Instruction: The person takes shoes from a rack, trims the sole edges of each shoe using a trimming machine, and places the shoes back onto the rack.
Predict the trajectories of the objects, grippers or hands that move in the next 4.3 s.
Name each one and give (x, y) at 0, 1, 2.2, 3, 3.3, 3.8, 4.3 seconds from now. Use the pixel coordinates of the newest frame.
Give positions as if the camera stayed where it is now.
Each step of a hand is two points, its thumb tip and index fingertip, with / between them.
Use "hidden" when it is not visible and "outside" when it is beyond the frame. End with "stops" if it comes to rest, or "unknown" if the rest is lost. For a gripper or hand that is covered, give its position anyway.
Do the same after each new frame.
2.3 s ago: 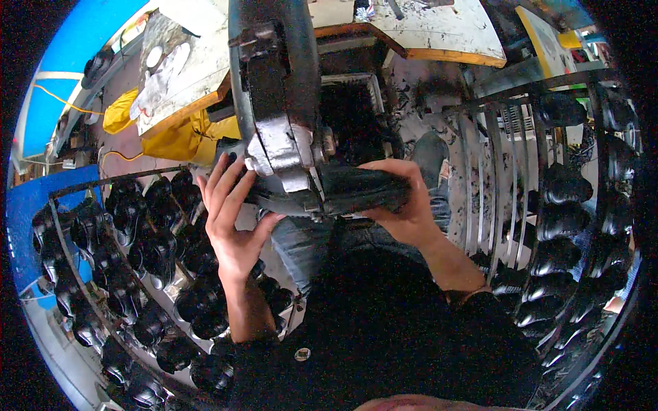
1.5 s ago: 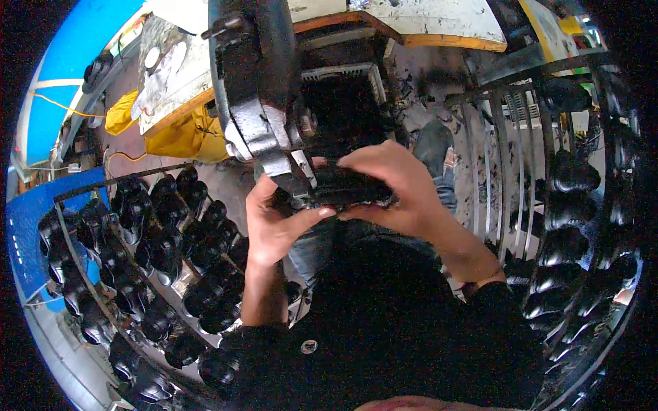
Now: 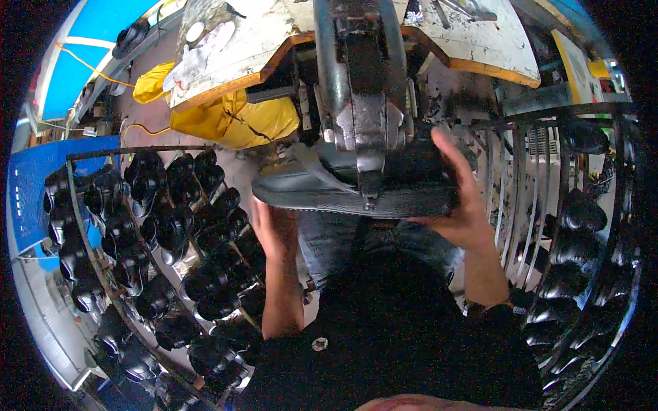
black leather shoe: (355, 183) (387, 185) (580, 196) (584, 186) stops
black leather shoe: (583, 213) (583, 213) (583, 213) (561, 219) (436, 184) (405, 197) (328, 191)
left hand: (257, 197)/(264, 178) (364, 225)/(342, 178) (374, 198)/(376, 173) (391, 208)/(392, 180) (368, 221)/(337, 156) (319, 231)/(277, 170) (271, 223)/(235, 165)
right hand: (407, 226)/(432, 134) (412, 220)/(424, 171) (548, 210)/(573, 209) (538, 243)/(566, 245) (495, 207)/(494, 189) (492, 221)/(503, 161) (412, 207)/(429, 149)

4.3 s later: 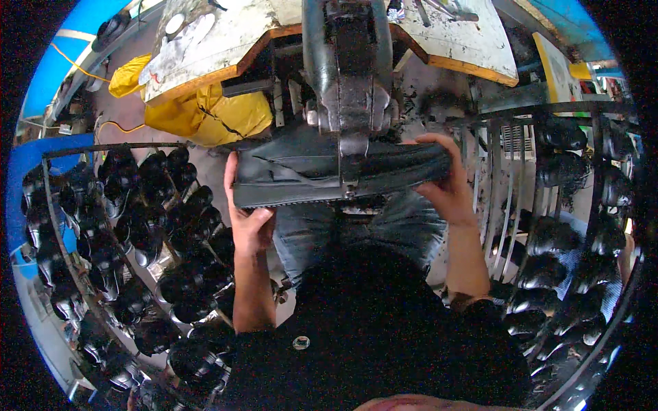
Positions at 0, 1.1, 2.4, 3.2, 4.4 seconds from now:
black leather shoe: (339, 170) (371, 170) (401, 164) (429, 152) (387, 176)
left hand: (273, 210)/(231, 155) (356, 198)/(349, 148) (364, 208)/(347, 162) (322, 189)/(327, 167) (344, 211)/(340, 148)
right hand: (410, 190)/(423, 136) (359, 195)/(367, 149) (421, 188)/(437, 135) (494, 178)/(522, 116) (369, 218)/(375, 137)

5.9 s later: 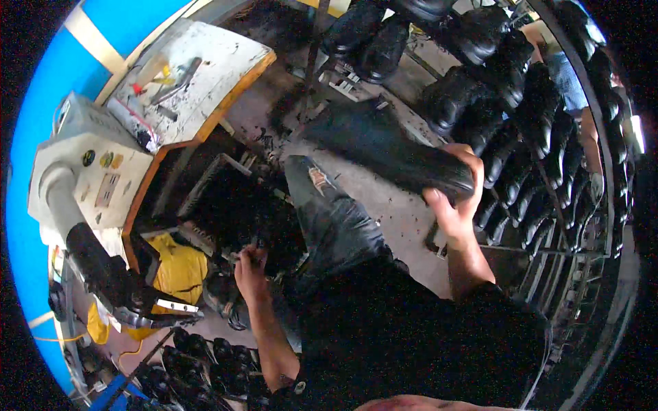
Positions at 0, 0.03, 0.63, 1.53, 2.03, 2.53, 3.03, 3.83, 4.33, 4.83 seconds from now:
black leather shoe: (386, 147) (404, 137) (466, 57) stops
black leather shoe: (448, 98) (448, 98) (470, 86) (278, 247) (261, 238) (208, 316) (218, 314) (246, 270) (257, 238) (243, 255)
left hand: (246, 254)/(251, 242) (246, 255)/(252, 245) (282, 250)/(268, 241) (283, 332)/(228, 314) (267, 318)/(214, 290) (218, 368)/(167, 337) (232, 345)/(158, 343) (266, 312)/(214, 288) (258, 307)/(220, 278) (229, 317)/(229, 294)
right hand: (417, 192)/(438, 156) (426, 180)/(454, 150) (459, 118)/(472, 100) (407, 112)/(375, 85) (392, 132)/(350, 69) (283, 263)/(240, 192) (260, 301)/(216, 265) (301, 264)/(263, 209) (334, 197)/(282, 138) (319, 222)/(238, 150)

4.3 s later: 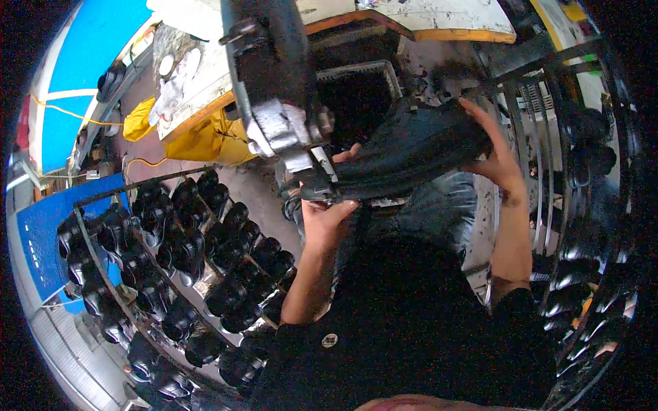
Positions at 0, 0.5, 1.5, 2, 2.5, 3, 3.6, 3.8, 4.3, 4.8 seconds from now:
black leather shoe: (401, 152) (395, 155) (349, 174) (377, 166) (418, 152) (439, 186) (560, 230) (565, 196) (574, 183) (574, 183)
black leather shoe: (578, 239) (578, 239) (578, 239) (578, 239) (578, 239) (578, 239) (578, 239) (578, 239) (602, 242) (424, 155)
left hand: (362, 203)/(338, 158) (316, 194)/(325, 176) (343, 214)/(315, 154) (360, 210)/(336, 173) (354, 208)/(345, 182) (396, 220)/(389, 182) (447, 178)/(453, 169) (427, 187)/(434, 175) (412, 189)/(416, 175) (375, 186)/(342, 130)
right hand: (463, 173)/(465, 105) (470, 178)/(476, 92) (360, 217)/(339, 149) (429, 190)/(424, 149) (502, 175)/(514, 106) (556, 215)/(538, 147) (533, 251)/(560, 255) (537, 208)/(554, 203) (565, 235)/(581, 241) (491, 170)/(491, 146)

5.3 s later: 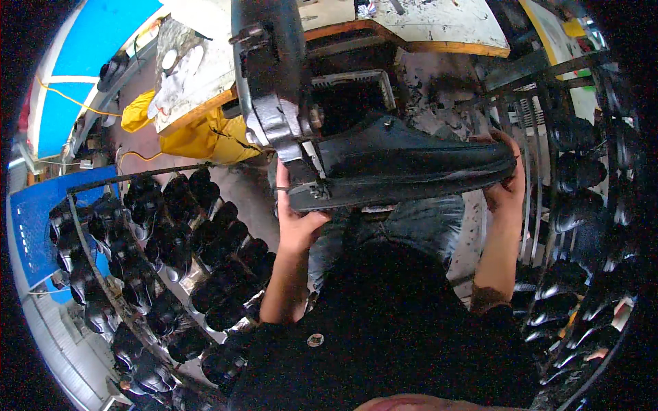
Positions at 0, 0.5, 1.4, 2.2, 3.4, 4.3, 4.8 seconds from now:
black leather shoe: (401, 164) (339, 177) (348, 191) (369, 177) (388, 173) (337, 191) (367, 181)
left hand: (334, 212)/(287, 161) (269, 226)/(236, 168) (346, 216)/(331, 164) (341, 224)/(327, 172) (287, 208)/(301, 184) (332, 230)/(310, 169) (353, 228)/(324, 184)
right hand: (483, 178)/(499, 131) (416, 189)/(424, 128) (352, 218)/(356, 159) (400, 206)/(405, 144) (466, 214)/(487, 108) (350, 234)/(344, 149) (414, 211)/(414, 163)

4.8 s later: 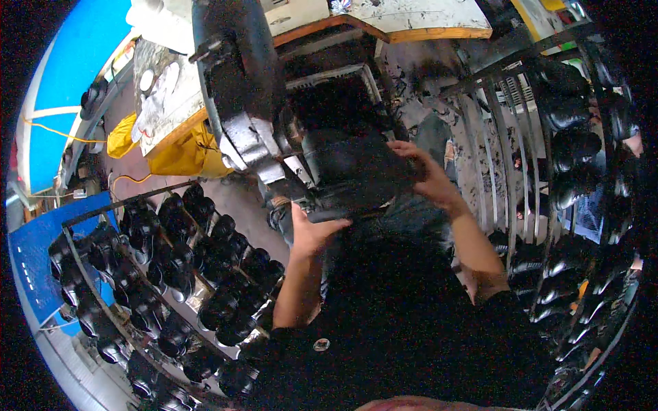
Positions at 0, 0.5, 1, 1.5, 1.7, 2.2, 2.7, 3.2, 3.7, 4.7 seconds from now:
black leather shoe: (355, 175) (360, 173) (377, 168) (407, 189) (507, 248) (566, 229) (566, 226) stops
black leather shoe: (563, 257) (563, 257) (563, 257) (563, 257) (563, 257) (563, 257) (564, 280) (423, 168) (375, 152) (299, 175)
left hand: (347, 222)/(315, 183) (340, 221)/(318, 188) (352, 213)/(330, 188) (320, 192)/(352, 167) (375, 184)/(387, 171) (394, 205)/(399, 189) (410, 217)/(413, 194) (354, 211)/(313, 156) (303, 206)/(265, 170) (310, 203)/(295, 150)
right hand: (403, 198)/(397, 152) (431, 180)/(419, 143) (451, 182)/(444, 137) (471, 219)/(481, 173) (507, 290)/(537, 264) (536, 245)/(559, 237) (557, 300)/(577, 298) (508, 179)/(503, 153) (470, 165)/(478, 107) (338, 193)/(334, 145)

